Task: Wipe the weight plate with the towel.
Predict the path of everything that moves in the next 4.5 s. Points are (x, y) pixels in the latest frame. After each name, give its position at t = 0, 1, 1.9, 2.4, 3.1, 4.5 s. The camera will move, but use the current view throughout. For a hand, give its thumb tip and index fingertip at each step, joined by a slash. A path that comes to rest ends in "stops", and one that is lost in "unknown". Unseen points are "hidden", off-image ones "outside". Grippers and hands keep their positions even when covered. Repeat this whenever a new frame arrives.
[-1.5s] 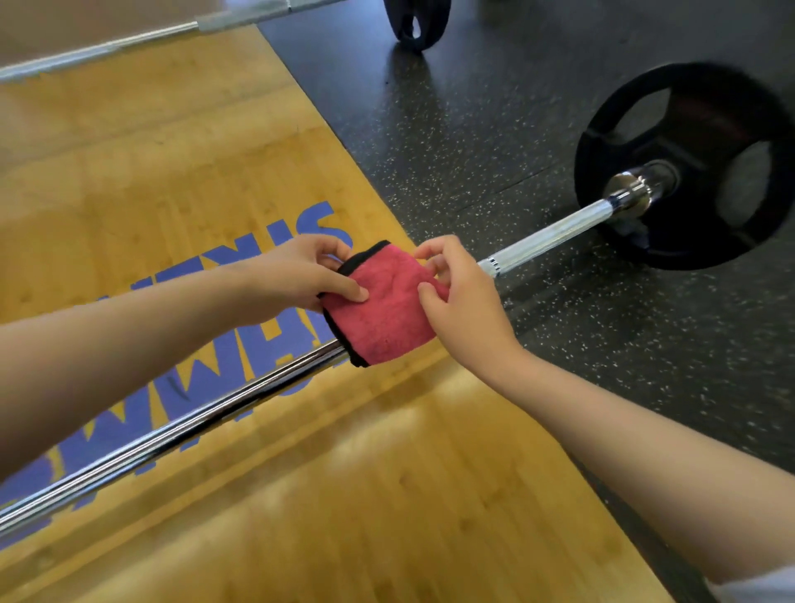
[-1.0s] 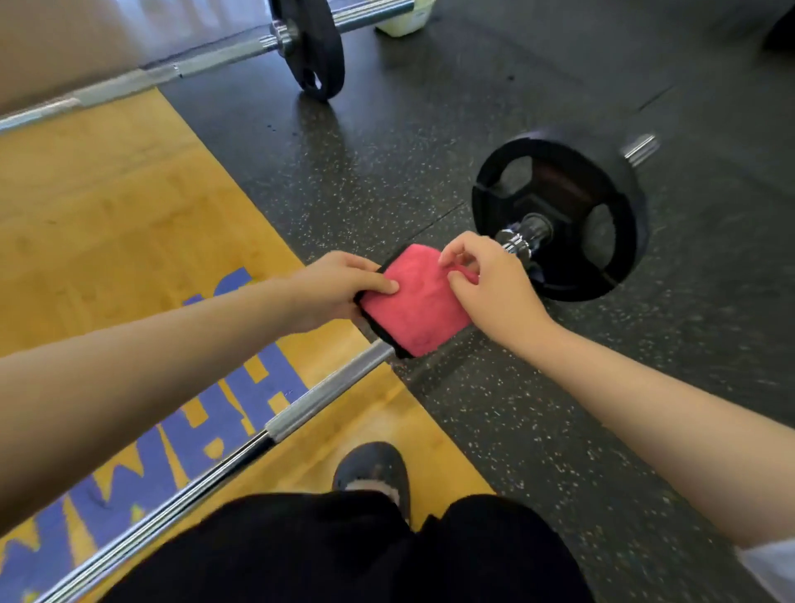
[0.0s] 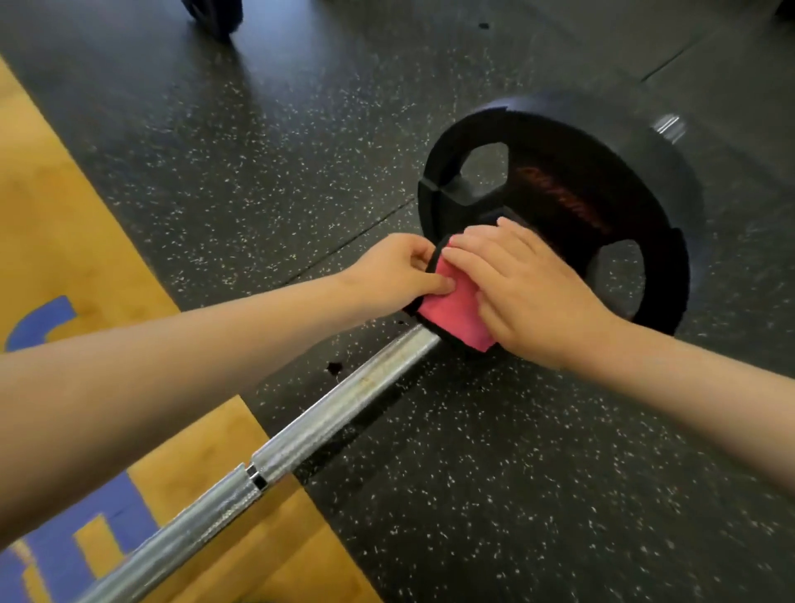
pink towel with black trim: (460, 308) (509, 291) (489, 275) (477, 263) (492, 280) (471, 265)
barbell with black weight plate: (522, 214) (545, 245) (523, 235) (523, 233) (529, 238) (517, 224)
left hand: (455, 287)/(440, 283) (443, 363)/(405, 336) (436, 338)/(415, 326) (456, 350)/(418, 367) (452, 337)/(413, 335) (440, 336)/(403, 331)
right hand: (483, 293)/(455, 253) (524, 328)/(480, 282) (486, 309)/(457, 271) (447, 289)/(444, 281) (470, 316)/(455, 272) (439, 277)/(433, 266)

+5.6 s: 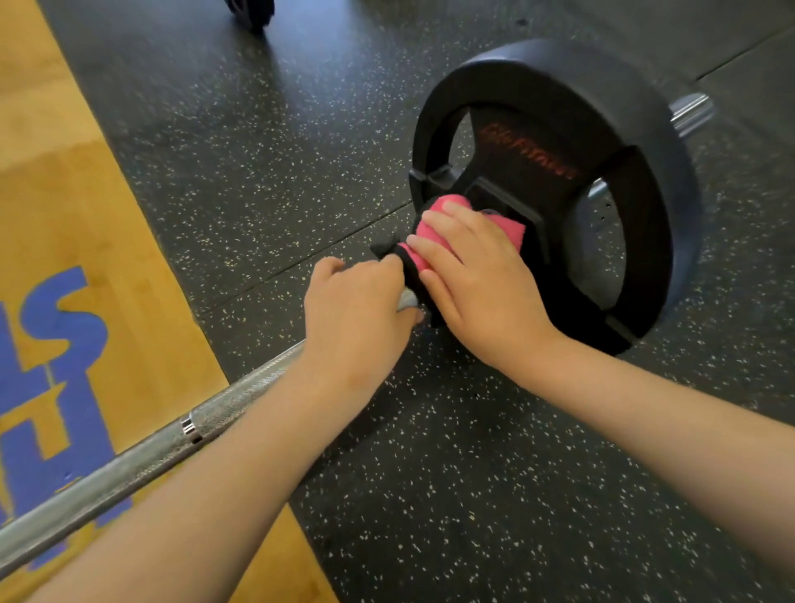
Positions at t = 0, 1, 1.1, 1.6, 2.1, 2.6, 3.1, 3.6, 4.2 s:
pink towel with black trim: (450, 233) (412, 187) (402, 179) (367, 148) (367, 139) (393, 184) (420, 203) (467, 256) (528, 339)
barbell with black weight plate: (499, 199) (451, 151) (443, 145) (410, 111) (403, 102) (429, 134) (470, 171) (524, 221) (600, 303)
left hand: (425, 297)/(397, 287) (371, 245)/(350, 221) (353, 243)/(343, 228) (331, 197)/(320, 192) (327, 185)/(318, 184) (338, 210)/(330, 205) (376, 245)/(357, 265) (413, 305)/(391, 326) (468, 384)/(429, 409)
right hand: (425, 263)/(421, 234) (389, 213)/(384, 186) (379, 199)/(375, 182) (344, 162)/(342, 164) (328, 144)/(334, 156) (387, 209)/(371, 173) (398, 232)/(395, 212) (435, 275)/(435, 274) (504, 360)/(494, 336)

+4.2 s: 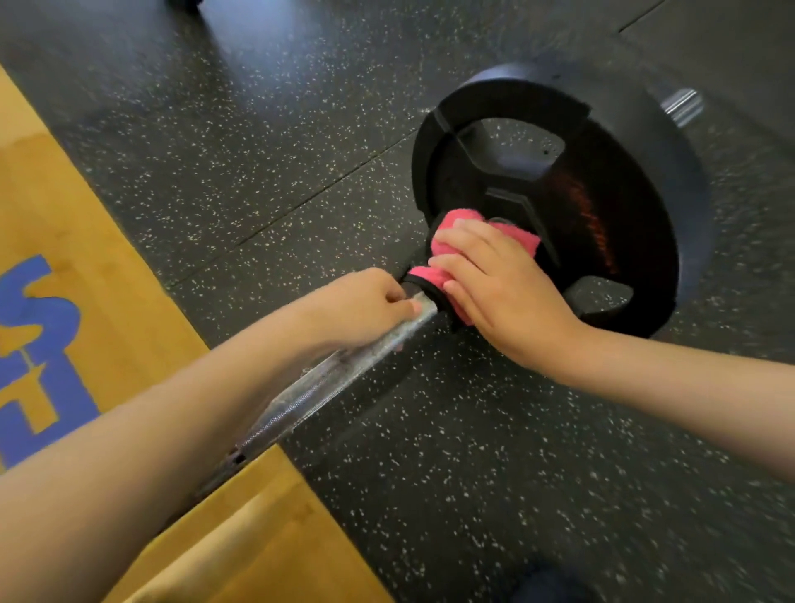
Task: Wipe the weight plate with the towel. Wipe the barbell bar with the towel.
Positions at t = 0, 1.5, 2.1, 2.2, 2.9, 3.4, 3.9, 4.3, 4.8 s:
pink towel with black trim: (465, 255) (545, 325) (452, 236) (445, 228) (380, 165) (359, 144) (370, 147) (367, 153) (382, 83)
barbell with black weight plate: (515, 211) (605, 290) (507, 196) (497, 186) (428, 133) (400, 112) (438, 108) stops
left hand: (418, 301)/(386, 326) (509, 413)/(476, 408) (430, 313)/(407, 281) (423, 305)/(400, 279) (363, 241)/(338, 219) (332, 205)/(321, 185) (387, 174)/(362, 172) (338, 148)/(326, 126) (362, 64)/(354, 1)
right hand: (444, 273)/(438, 259) (500, 342)/(501, 348) (426, 250)/(425, 248) (426, 247)/(422, 240) (363, 183)/(358, 176) (338, 153)/(333, 151) (368, 174)/(353, 161) (367, 151)/(378, 102) (400, 45)/outside

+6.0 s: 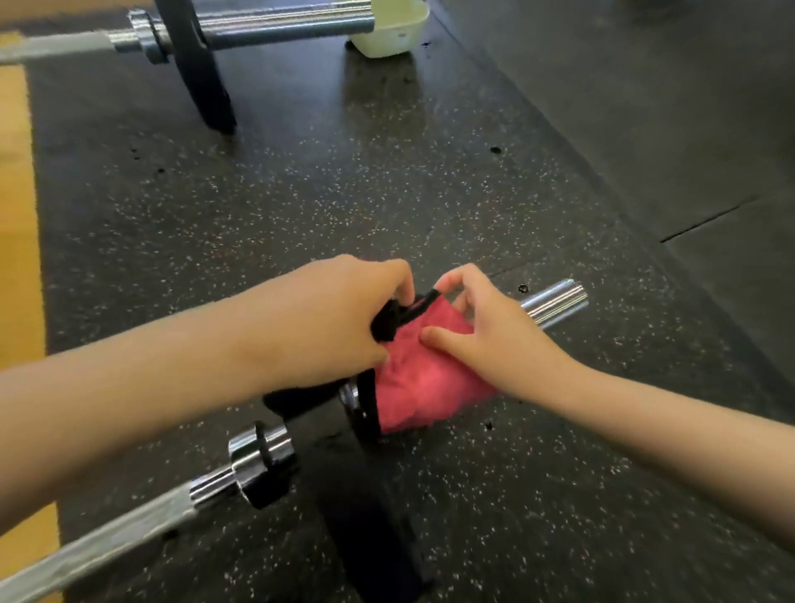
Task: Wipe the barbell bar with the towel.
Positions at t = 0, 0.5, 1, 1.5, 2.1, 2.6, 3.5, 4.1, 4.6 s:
pink towel with black trim: (422, 370) (406, 406) (437, 382) (445, 360) (508, 335) (462, 350) (502, 335) (532, 335) (566, 325)
barbell with black weight plate: (323, 429) (323, 429) (323, 429) (323, 429) (323, 452) (332, 447) (326, 446) (326, 458) (333, 464)
left hand: (395, 350)/(422, 296) (391, 330)/(383, 329) (399, 368)/(401, 352) (410, 392)/(400, 340) (435, 431)/(396, 370) (433, 425)/(389, 362) (438, 379)/(418, 341) (462, 383)/(440, 336) (474, 388)/(438, 331)
right hand: (419, 328)/(430, 292) (392, 337)/(389, 324) (428, 348)/(438, 335) (394, 399)/(385, 382) (448, 347)/(445, 340) (397, 371)/(399, 367) (442, 348)/(446, 343) (473, 342)/(469, 340) (517, 321)/(519, 330)

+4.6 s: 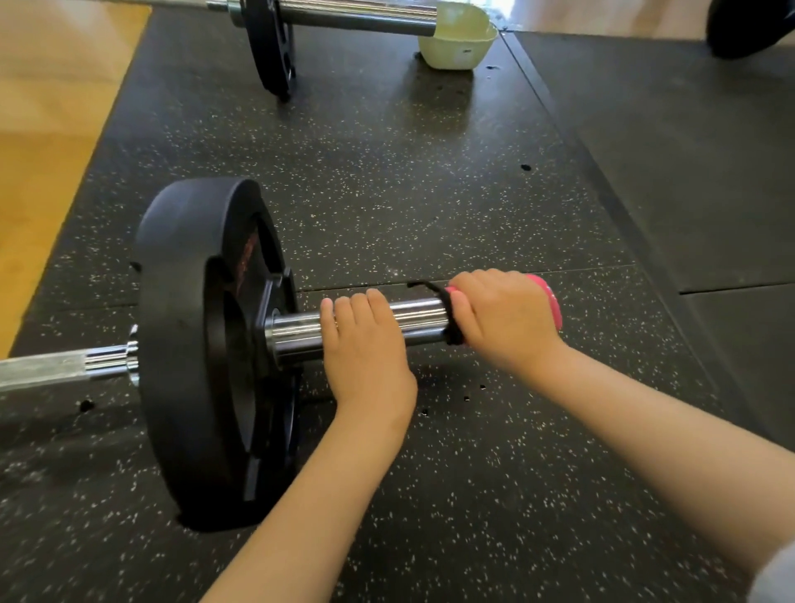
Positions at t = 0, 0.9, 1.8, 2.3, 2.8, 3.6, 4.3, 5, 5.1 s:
pink towel with black trim: (509, 305) (501, 375) (447, 369) (540, 361) (420, 368) (449, 374) (537, 363) (457, 374) (502, 372)
barbell with black weight plate: (217, 348) (216, 421) (196, 419) (211, 412) (199, 406) (199, 416) (208, 410) stops
left hand: (398, 343)/(372, 270) (394, 448)/(378, 366) (344, 331)/(375, 359) (372, 362)/(366, 357) (325, 333)/(351, 367) (294, 377)/(330, 363) (341, 359)/(341, 372) (338, 373)/(335, 373) (350, 361)/(354, 368)
right hand: (457, 283)/(465, 303) (437, 358)/(444, 366) (366, 364)/(383, 366) (508, 332)/(507, 346) (343, 360)/(365, 371) (371, 358)/(390, 370) (486, 339)/(490, 351) (399, 351)/(417, 358) (452, 345)/(460, 354)

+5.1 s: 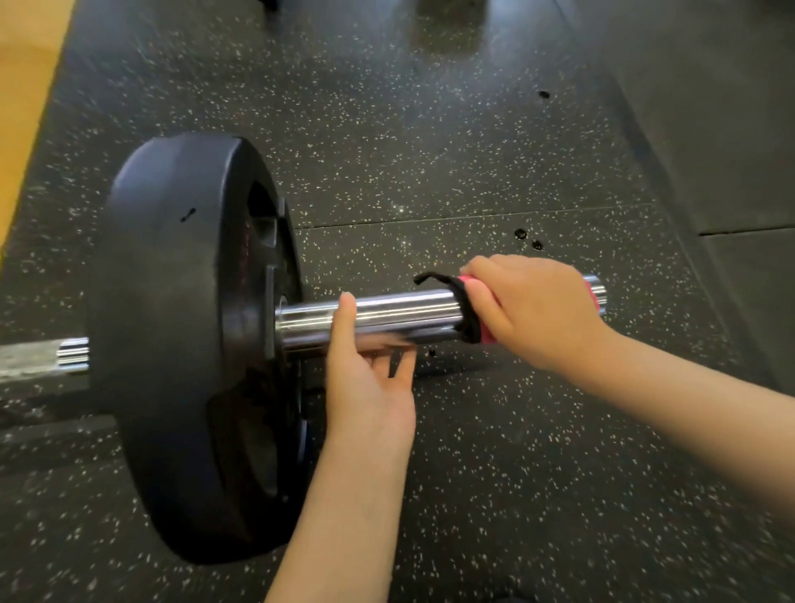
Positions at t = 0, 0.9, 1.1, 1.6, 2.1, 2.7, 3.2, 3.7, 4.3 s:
pink towel with black trim: (522, 305) (471, 308) (549, 303) (461, 309) (554, 303) (461, 311) (562, 304) (457, 315) (576, 301)
left hand: (359, 292)/(362, 302) (360, 279)/(376, 290) (365, 266)/(374, 296) (389, 302)/(370, 286) (358, 270)/(368, 299) (383, 298)/(375, 288) (368, 277)/(359, 300) (371, 311)/(364, 291) (390, 291)/(380, 304)
right hand: (470, 275)/(475, 288) (405, 281)/(429, 299) (497, 273)/(500, 290) (376, 290)/(394, 306) (502, 275)/(507, 289) (371, 292)/(392, 305) (515, 270)/(519, 286) (362, 301)/(384, 311) (516, 272)/(525, 294)

